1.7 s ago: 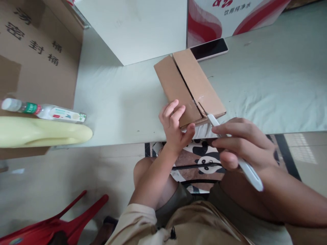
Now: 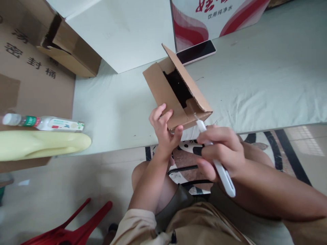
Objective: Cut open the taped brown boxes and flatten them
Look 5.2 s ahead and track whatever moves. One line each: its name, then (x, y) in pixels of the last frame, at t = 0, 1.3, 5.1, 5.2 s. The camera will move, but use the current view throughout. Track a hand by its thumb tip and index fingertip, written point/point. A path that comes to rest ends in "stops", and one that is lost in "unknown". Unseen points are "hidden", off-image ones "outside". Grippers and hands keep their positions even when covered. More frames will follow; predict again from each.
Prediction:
white utility knife: (212, 151) (199, 103) stops
small brown cardboard box: (177, 90) (162, 93) (202, 106) (209, 67)
left hand: (181, 131)/(172, 112) (138, 112)/(142, 112) (153, 146)/(141, 131) (151, 143)/(140, 130)
right hand: (198, 160)/(204, 161) (185, 120)/(185, 103) (251, 90)/(229, 95) (267, 85)/(243, 85)

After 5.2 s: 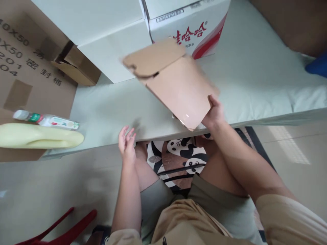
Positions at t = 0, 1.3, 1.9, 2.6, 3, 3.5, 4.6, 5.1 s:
white utility knife: (160, 103) (160, 103) (153, 116) (86, 102) (72, 75) (76, 79) (56, 100) (63, 122)
small brown cardboard box: (173, 82) (227, 21) stops
small brown cardboard box: (78, 67) (78, 67) (78, 67) (78, 67) (78, 67) (80, 66) (75, 97) (86, 102)
left hand: (133, 136)/(125, 127) (144, 107)/(145, 105) (127, 116)/(124, 116) (103, 128)/(97, 130) (102, 127)/(97, 128) (98, 128)/(96, 130) (95, 126)/(92, 129) (95, 125)/(92, 128)
right hand: (208, 94)/(198, 94) (223, 57)/(229, 55) (172, 110)/(175, 111) (112, 96)/(108, 92) (88, 71)/(85, 67) (90, 75)/(85, 74) (91, 99)/(95, 95) (95, 113)/(99, 112)

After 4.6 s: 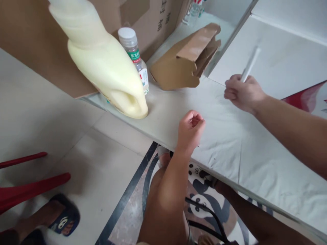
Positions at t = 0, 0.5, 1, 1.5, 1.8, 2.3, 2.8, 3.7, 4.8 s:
white utility knife: (249, 68) (221, 103) (273, 101) outside hidden hidden hidden outside outside
small brown cardboard box: (185, 60) (189, 75) (205, 85) (262, 134) (311, 176) (320, 178) (301, 173) (301, 170) (250, 123)
left hand: (204, 121)/(200, 123) (206, 120)/(202, 122) (182, 117)/(179, 114) (205, 115)/(200, 114) (255, 119)/(244, 113) (312, 147)/(288, 134) (310, 160)/(281, 149) (322, 177)/(293, 166) (249, 128)/(251, 124)
right hand: (220, 84)/(237, 87) (207, 103)/(200, 100) (240, 102)/(230, 100) unknown

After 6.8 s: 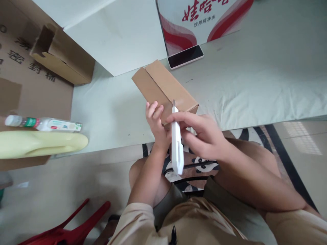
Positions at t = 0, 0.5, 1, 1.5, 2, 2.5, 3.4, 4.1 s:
white utility knife: (176, 138) (171, 137) (182, 136) (189, 137) (190, 137) (180, 136) (187, 140) (226, 143)
right hand: (182, 134)/(164, 126) (171, 137)/(159, 132) (178, 131)/(165, 122) (183, 133)/(176, 127) (182, 133)/(177, 128) (173, 134)/(171, 128) (178, 133)/(179, 130) (202, 136)/(201, 128)

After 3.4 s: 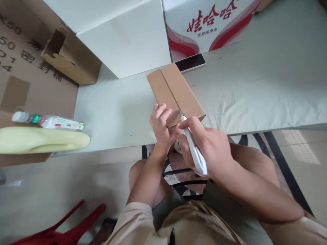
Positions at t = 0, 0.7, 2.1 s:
white utility knife: (192, 142) (229, 145) (206, 108)
small brown cardboard box: (175, 95) (173, 97) (160, 89)
left hand: (179, 126)/(171, 110) (177, 126)/(169, 110) (138, 107)/(134, 110)
right hand: (183, 134)/(184, 132) (207, 138)/(205, 131) (205, 115)/(202, 100)

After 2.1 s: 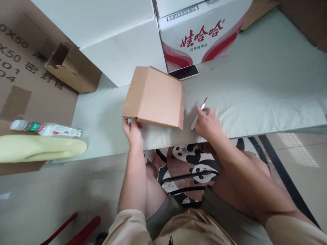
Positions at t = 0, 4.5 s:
small brown cardboard box: (155, 97) (168, 100)
left hand: (134, 114)/(131, 117) (139, 122)/(136, 113)

